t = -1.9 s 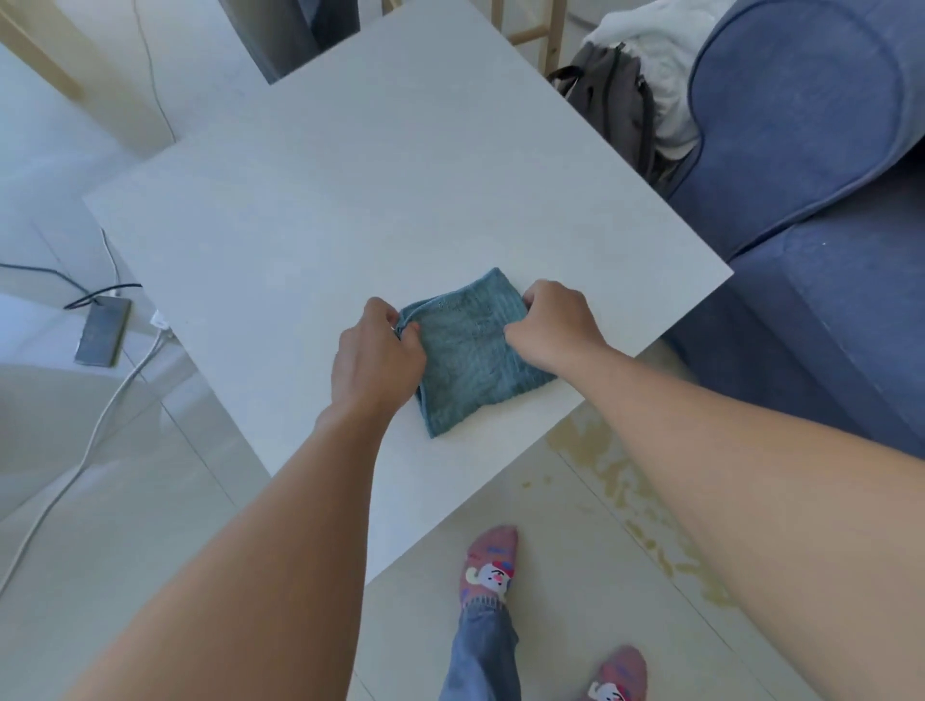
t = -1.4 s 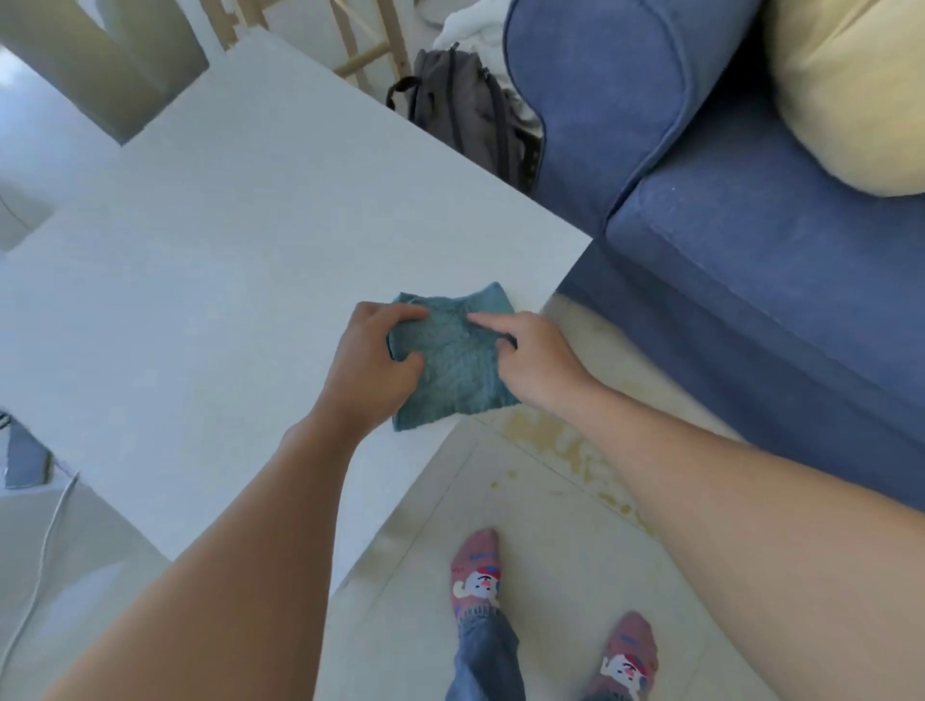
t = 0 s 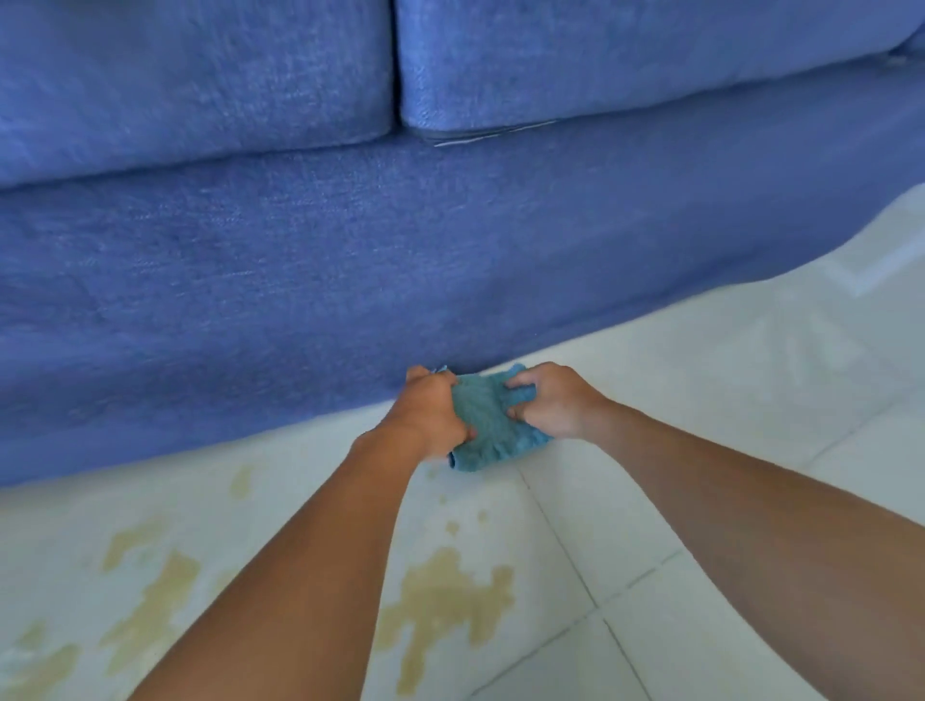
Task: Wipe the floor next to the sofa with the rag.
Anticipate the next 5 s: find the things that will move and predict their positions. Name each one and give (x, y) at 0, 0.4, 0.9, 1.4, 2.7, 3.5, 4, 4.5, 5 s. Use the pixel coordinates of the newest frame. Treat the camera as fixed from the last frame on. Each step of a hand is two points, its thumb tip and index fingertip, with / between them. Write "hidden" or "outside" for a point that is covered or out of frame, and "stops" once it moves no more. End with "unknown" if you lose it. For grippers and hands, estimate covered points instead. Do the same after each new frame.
folded teal rag: (488, 419) (491, 452) (518, 444) (463, 478) (509, 574) (482, 506) (430, 562) (470, 630) (483, 612)
left hand: (471, 434)/(460, 391) (424, 439)/(432, 400) (361, 584)/(336, 439) (297, 621)/(337, 444) (295, 620)/(331, 444) (295, 620)/(333, 447) (283, 659)/(302, 483) (263, 668)/(299, 488) outside/(273, 521)
right hand: (510, 414)/(508, 387) (489, 433)/(485, 392) (492, 453)/(507, 398) (445, 489)/(450, 425) (475, 606)/(483, 521) (447, 531)/(458, 459) (416, 596)/(395, 512) (419, 647)/(446, 556) (427, 609)/(477, 543)

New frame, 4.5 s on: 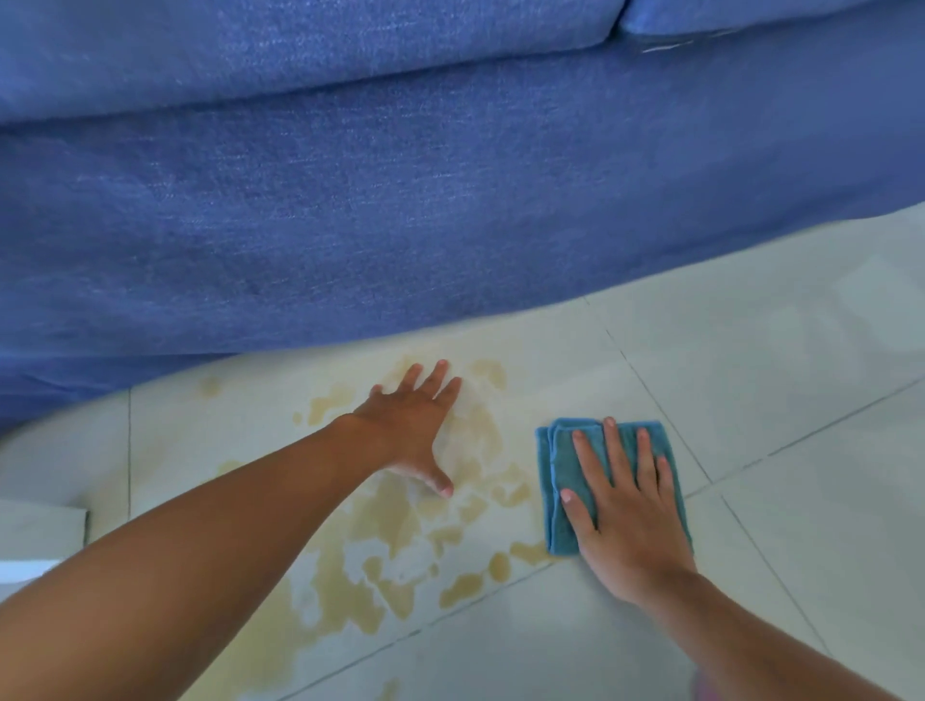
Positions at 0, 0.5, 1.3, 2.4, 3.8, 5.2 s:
folded teal rag: (607, 484) (614, 476) (542, 578) (552, 499) (549, 418) (586, 533)
left hand: (448, 495)/(458, 371) (406, 530)/(443, 393) (390, 545)/(430, 406) (392, 525)/(414, 397) (391, 523)/(414, 396) (393, 521)/(417, 404)
right hand: (570, 489)/(584, 429) (574, 464)/(605, 424) (497, 595)/(521, 518) (519, 513)/(520, 452) (504, 414)/(530, 371) (536, 524)/(583, 482)

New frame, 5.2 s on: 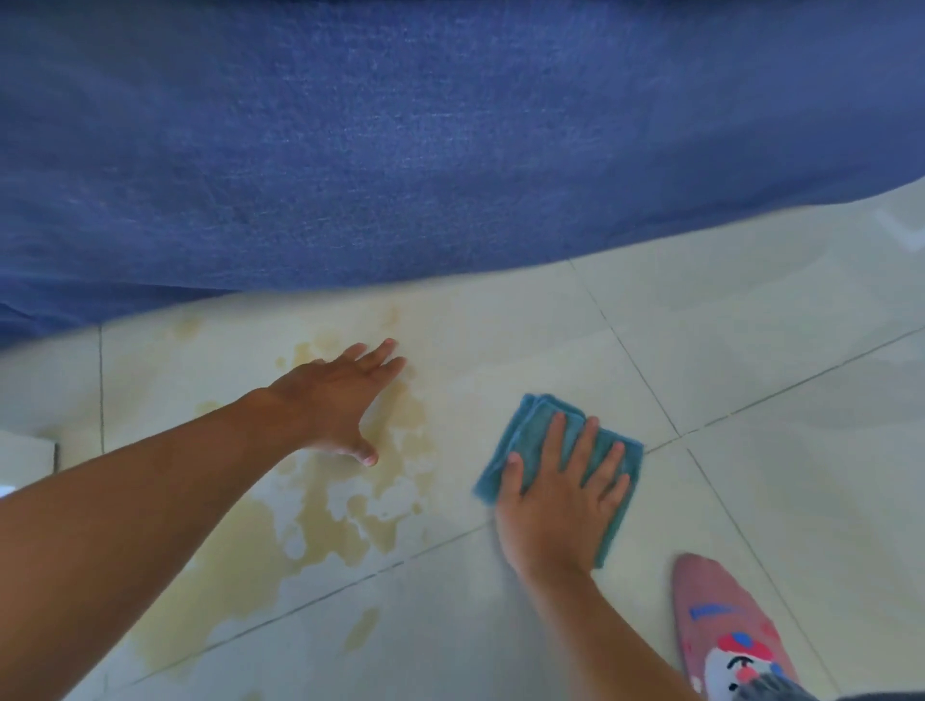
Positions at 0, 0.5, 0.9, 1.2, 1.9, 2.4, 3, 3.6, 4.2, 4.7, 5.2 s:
folded teal rag: (559, 474) (481, 460) (446, 411) (409, 337) (342, 350) (256, 413) (255, 333) (171, 382) (371, 371) (424, 525) (397, 510)
left hand: (375, 460)/(401, 350) (305, 446)/(300, 375) (274, 435)/(246, 382) (238, 454)/(214, 402) (167, 499)/(148, 436) (170, 500)/(134, 434) (167, 496)/(131, 430) (162, 492)/(130, 431) (149, 492)/(130, 442) (85, 609)/(80, 556) (97, 619)/(91, 569)
right hand: (513, 465)/(559, 429) (452, 483)/(446, 419) (412, 428)/(410, 368) (371, 346)/(380, 297) (304, 366)/(305, 316) (229, 436)/(203, 384) (216, 349)/(215, 295) (151, 408)/(106, 370) (344, 386)/(342, 333) (367, 553)/(399, 481) (355, 550)/(382, 470)

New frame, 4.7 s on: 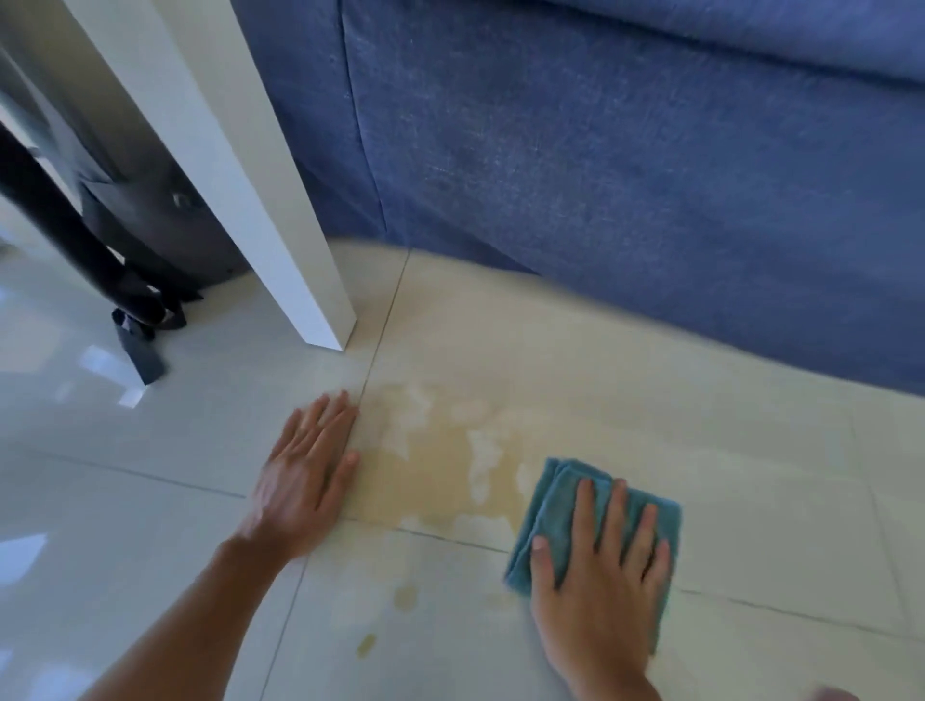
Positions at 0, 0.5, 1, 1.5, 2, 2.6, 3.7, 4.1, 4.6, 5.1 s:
folded teal rag: (596, 546) (577, 518) (478, 604) (421, 604) (444, 611) (574, 484) (584, 523) (521, 533) (451, 382) (407, 421)
left hand: (352, 444)/(349, 404) (348, 455)/(347, 417) (339, 451)/(344, 416) (336, 450)/(343, 415) (330, 449)/(341, 418) (332, 448)/(343, 415) (328, 444)/(343, 416) (336, 458)/(341, 416) (312, 494)/(298, 439) (293, 488)/(286, 436)
right hand: (540, 537)/(580, 494) (530, 528)/(574, 475) (412, 646)/(441, 548) (365, 639)/(377, 551) (384, 660)/(383, 572) (523, 473)/(573, 432) (533, 522)/(575, 476) (461, 531)/(507, 471) (420, 396)/(409, 342) (358, 446)/(357, 384)

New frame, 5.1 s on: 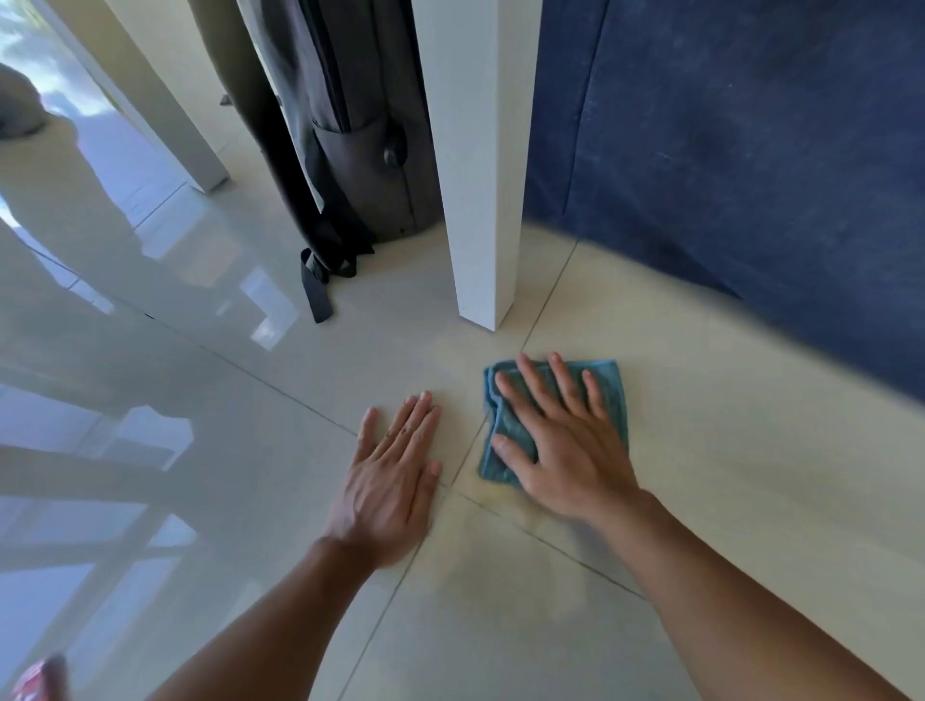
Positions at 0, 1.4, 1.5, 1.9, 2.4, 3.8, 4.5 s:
folded teal rag: (554, 422) (615, 440) (558, 472) (510, 533) (486, 530) (724, 597) (670, 489)
left hand: (434, 458)/(432, 405) (425, 451)/(428, 403) (424, 449)/(429, 404) (415, 441)/(431, 404) (403, 438)/(423, 404) (456, 448)/(455, 402) (461, 458)/(455, 407)
right hand: (499, 434)/(507, 370) (555, 438)/(581, 383) (499, 488)/(521, 421) (441, 562)/(460, 479) (435, 574)/(434, 491) (643, 590)/(683, 528) (608, 469)/(651, 419)

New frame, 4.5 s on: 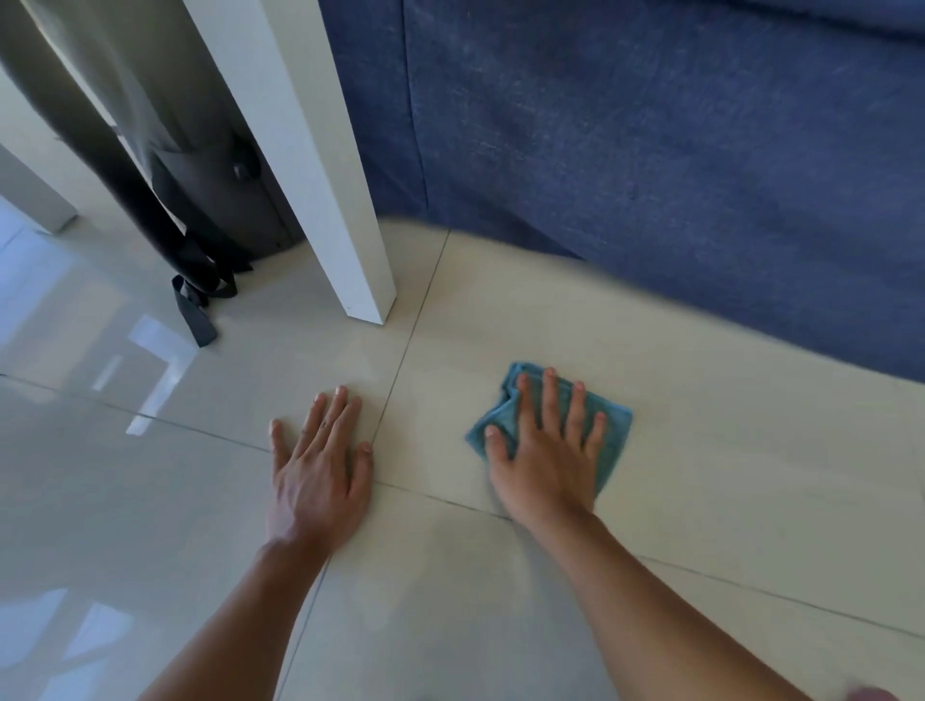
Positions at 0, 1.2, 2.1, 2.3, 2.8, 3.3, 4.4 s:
folded teal rag: (551, 429) (537, 401) (481, 480) (423, 424) (387, 580) (767, 437) (561, 480)
left hand: (362, 443)/(353, 400) (522, 417)/(520, 371) (302, 435)/(297, 393) (302, 435)/(298, 394) (299, 443)/(294, 398) (433, 421)/(432, 381) (526, 455)/(519, 400)
right hand: (496, 424)/(528, 374) (553, 418)/(566, 367) (430, 525)/(442, 446) (361, 453)/(386, 389) (325, 673)/(332, 556) (704, 404)/(758, 386) (605, 473)/(612, 472)

